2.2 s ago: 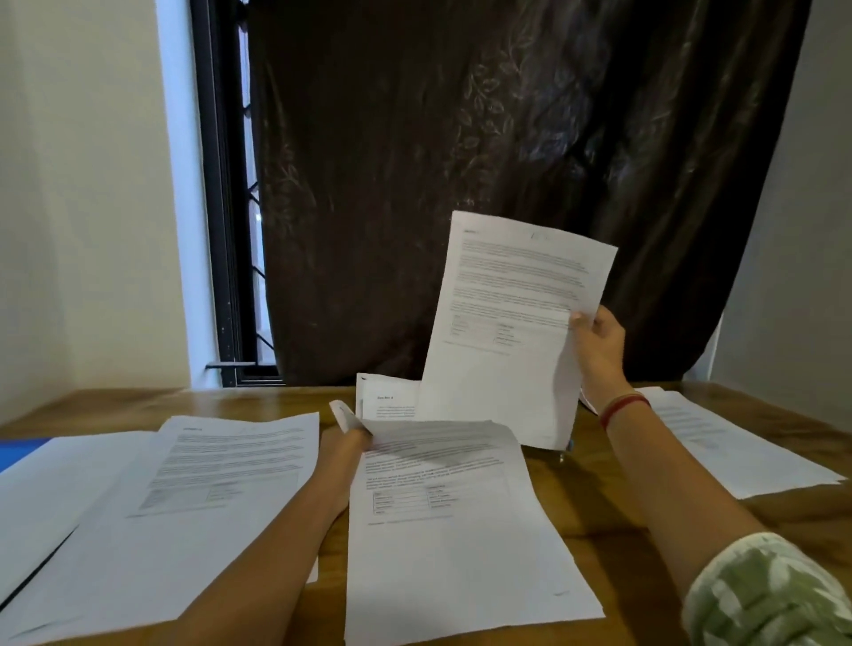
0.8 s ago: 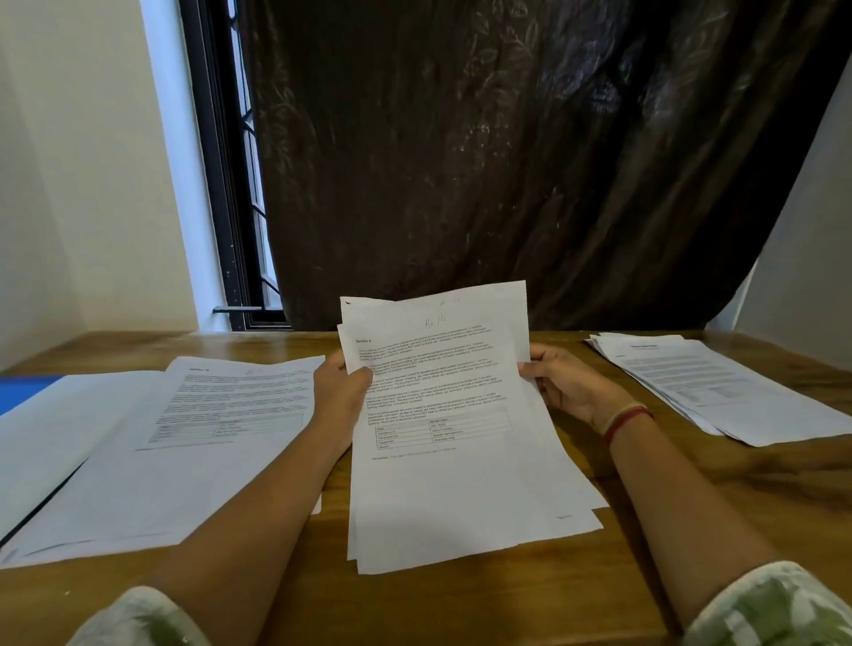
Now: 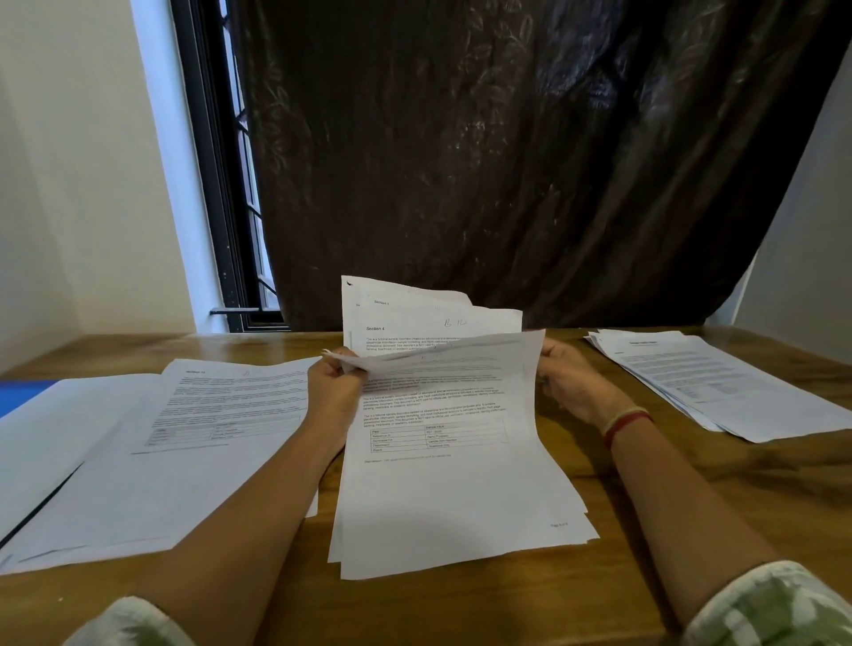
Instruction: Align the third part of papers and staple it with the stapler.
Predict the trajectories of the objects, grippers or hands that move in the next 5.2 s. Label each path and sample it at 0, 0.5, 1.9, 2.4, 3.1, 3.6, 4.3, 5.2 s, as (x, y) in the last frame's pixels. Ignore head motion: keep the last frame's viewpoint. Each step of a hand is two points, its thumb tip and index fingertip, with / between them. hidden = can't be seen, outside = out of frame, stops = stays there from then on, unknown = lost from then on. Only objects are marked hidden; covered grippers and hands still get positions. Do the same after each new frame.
stack of printed papers: (446, 437) (449, 439) (447, 439) (444, 439) (434, 427) (436, 433) (432, 426) (442, 391)
left hand: (375, 361)/(374, 356) (384, 364)/(360, 342) (389, 339)/(391, 342) (383, 361)/(380, 368) (356, 363)/(361, 348) (368, 365)/(375, 366) (360, 373)/(354, 361) (378, 373)/(379, 360)
right hand: (506, 352)/(500, 348) (513, 334)/(507, 334) (506, 342)/(499, 341) (540, 316)/(499, 328) (486, 340)/(483, 345) (497, 355)/(490, 346) (476, 391)/(466, 372) (482, 380)/(474, 356)

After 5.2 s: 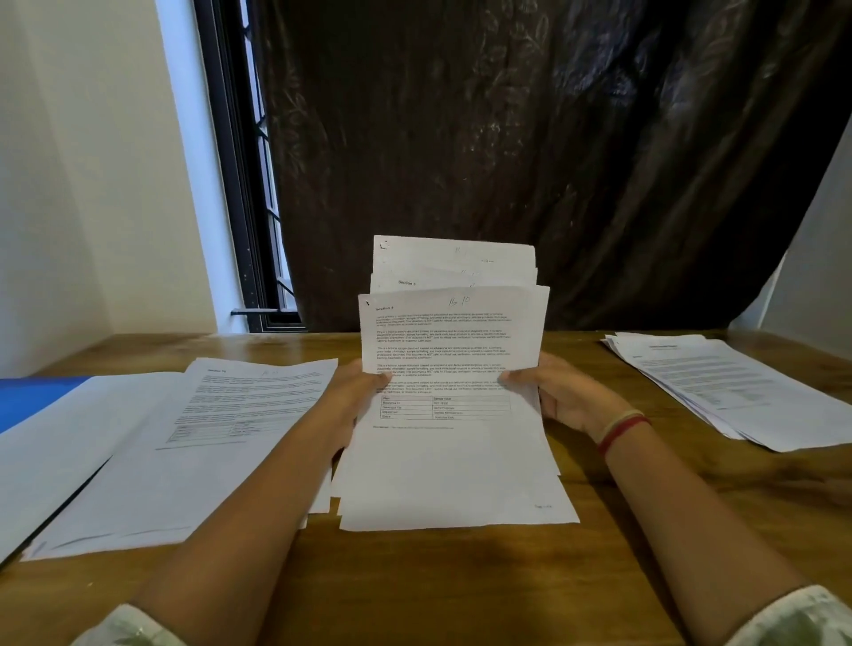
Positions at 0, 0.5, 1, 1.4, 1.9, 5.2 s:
stack of printed papers: (454, 393) (464, 301) (463, 296) (466, 268) (460, 297) hidden
left hand: (391, 374)/(392, 362) (389, 303)/(389, 288) (394, 330)/(387, 302) (386, 321)/(385, 298) (383, 346)/(385, 321) unknown
right hand: (494, 382)/(487, 358) (527, 290)/(528, 278) (505, 314)/(537, 273) (519, 304)/(539, 276) (515, 337)/(528, 308) unknown

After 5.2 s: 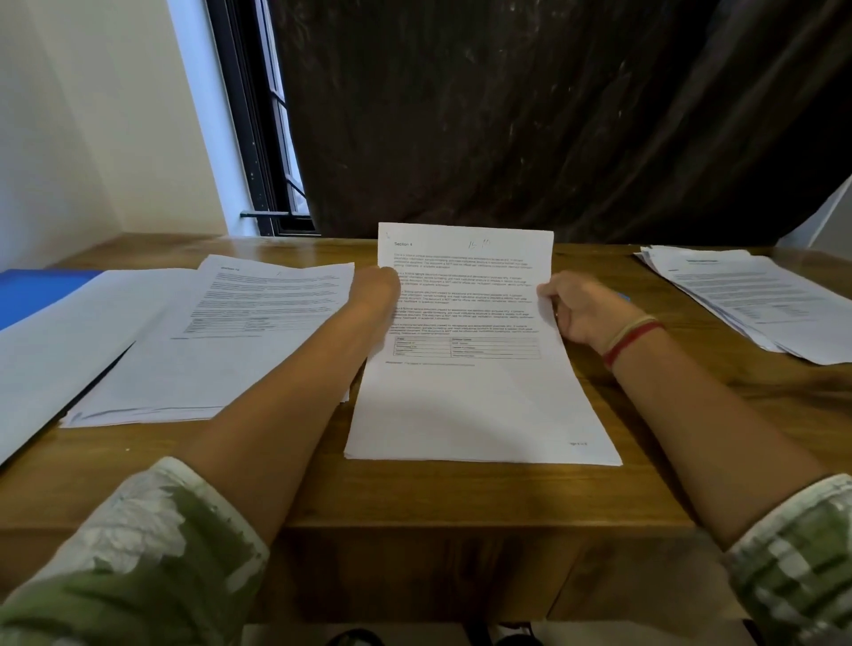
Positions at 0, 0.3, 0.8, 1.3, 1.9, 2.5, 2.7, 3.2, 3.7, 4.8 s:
stack of printed papers: hidden (471, 343) (471, 345) (500, 412) (500, 415) (502, 418) (500, 416) (500, 415) (498, 413) (506, 421)
small blue stapler: (623, 297) (623, 297) (623, 297) (623, 297) (623, 297) (623, 297) (623, 297) (623, 297) (601, 292) (512, 254)

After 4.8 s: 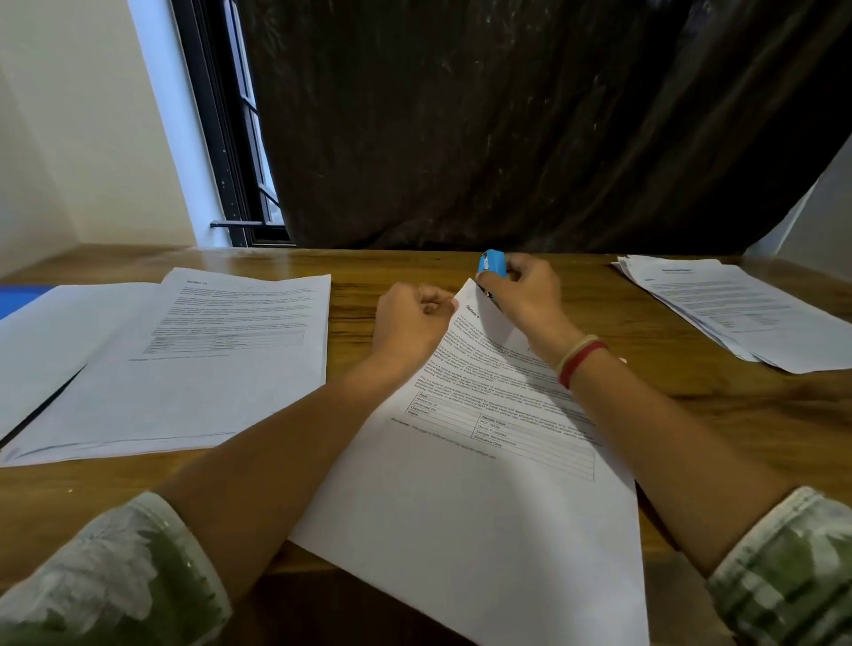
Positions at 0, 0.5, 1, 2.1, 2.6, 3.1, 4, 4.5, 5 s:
small blue stapler: (493, 268) (485, 271) (475, 273) (471, 278) (477, 278) (469, 282) (464, 288) (463, 284) (531, 269)
left hand: (456, 297)/(459, 299) (454, 296)/(455, 297) (453, 297)/(455, 296) (477, 303)/(459, 314) (470, 323)/(462, 324) (467, 319)/(459, 320) (465, 320)/(452, 324) (464, 320)/(448, 321) (464, 317)/(456, 319)
right hand: (478, 266)/(488, 262) (473, 266)/(473, 278) (464, 275)/(457, 289) (456, 286)/(466, 298) (468, 277)/(458, 295) (454, 283)/(454, 301) (449, 295)/(452, 303) (448, 286)/(451, 302) (526, 252)/(507, 259)

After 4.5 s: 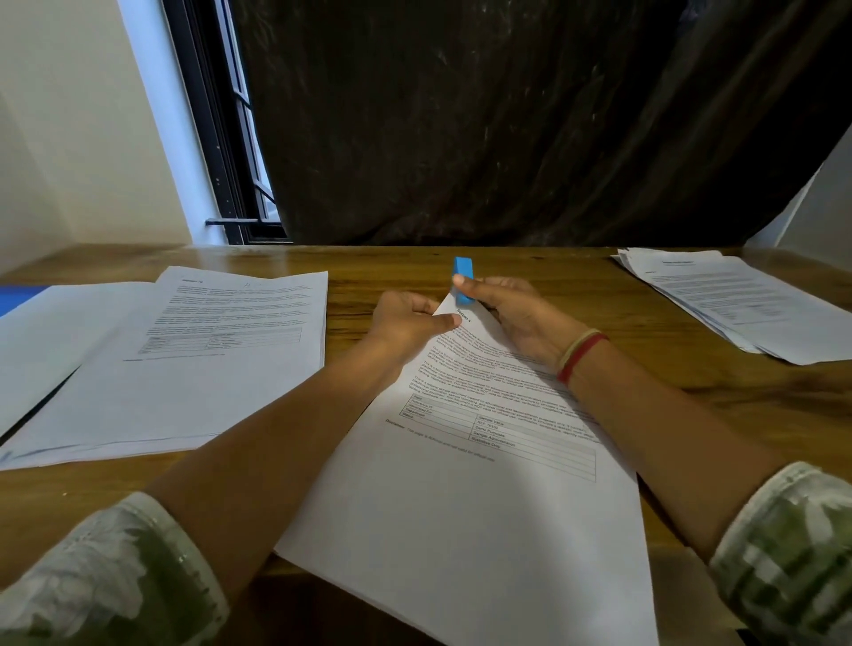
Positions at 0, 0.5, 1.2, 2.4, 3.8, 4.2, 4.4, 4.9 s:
stack of printed papers: (485, 440) (486, 436) (488, 413) (490, 407) (488, 411) stops
small blue stapler: (462, 278) (530, 263) (522, 260) (495, 241) (454, 305) (475, 298) (493, 284) (469, 269)
left hand: (463, 315)/(447, 317) (463, 312)/(455, 315) (434, 286)/(432, 290) (433, 289)/(426, 289) (436, 293)/(427, 298) (437, 295)/(430, 298) (437, 295)/(430, 297) (443, 296)/(437, 299)
right hand: (447, 281)/(449, 297) (525, 246)/(506, 253) (507, 251)/(514, 260) (492, 238)/(466, 226) (453, 290)/(463, 275) (476, 280)/(470, 281) (493, 266)/(490, 272) (447, 260)/(471, 254)

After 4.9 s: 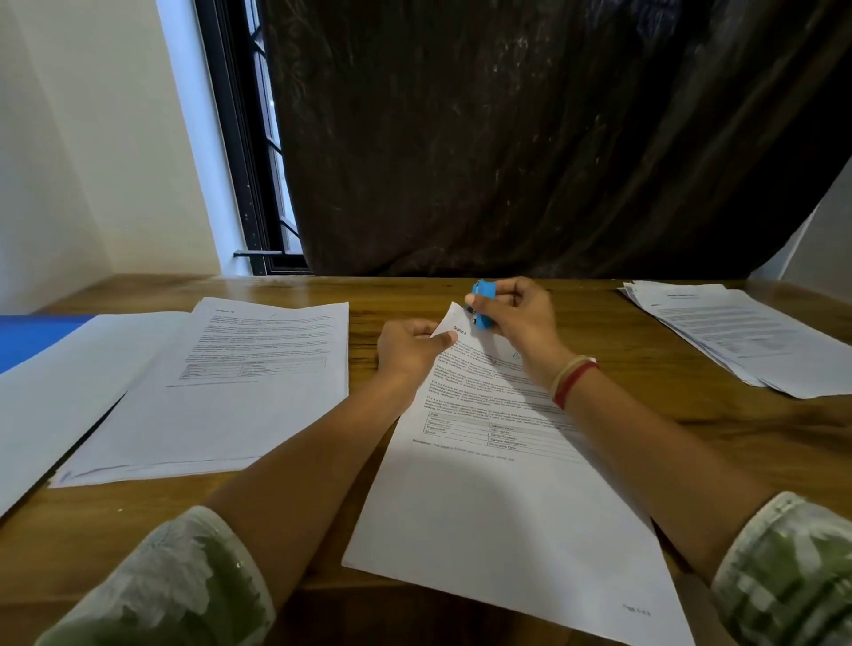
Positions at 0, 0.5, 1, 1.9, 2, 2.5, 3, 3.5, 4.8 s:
stack of printed papers: (501, 444) (502, 445) (497, 454) (495, 453) (495, 454) (494, 457) (494, 457) (494, 458) (468, 411)
small blue stapler: (483, 304) (465, 303) (457, 306) (460, 309) (461, 309) (446, 315) (461, 310) (480, 304) (555, 322)
left hand: (459, 329)/(453, 331) (458, 329)/(451, 333) (460, 334)/(451, 335) (463, 329)/(449, 335) (463, 322)/(449, 335) (457, 333)/(438, 338) (457, 346)/(447, 339) (450, 329)/(451, 335) (390, 304)/(382, 315)
right hand: (463, 295)/(484, 289) (441, 293)/(452, 297) (435, 292)/(441, 313) (437, 303)/(443, 314) (435, 304)/(444, 310) (424, 319)/(430, 320) (445, 296)/(445, 315) (480, 282)/(465, 295) (529, 303)/(530, 318)

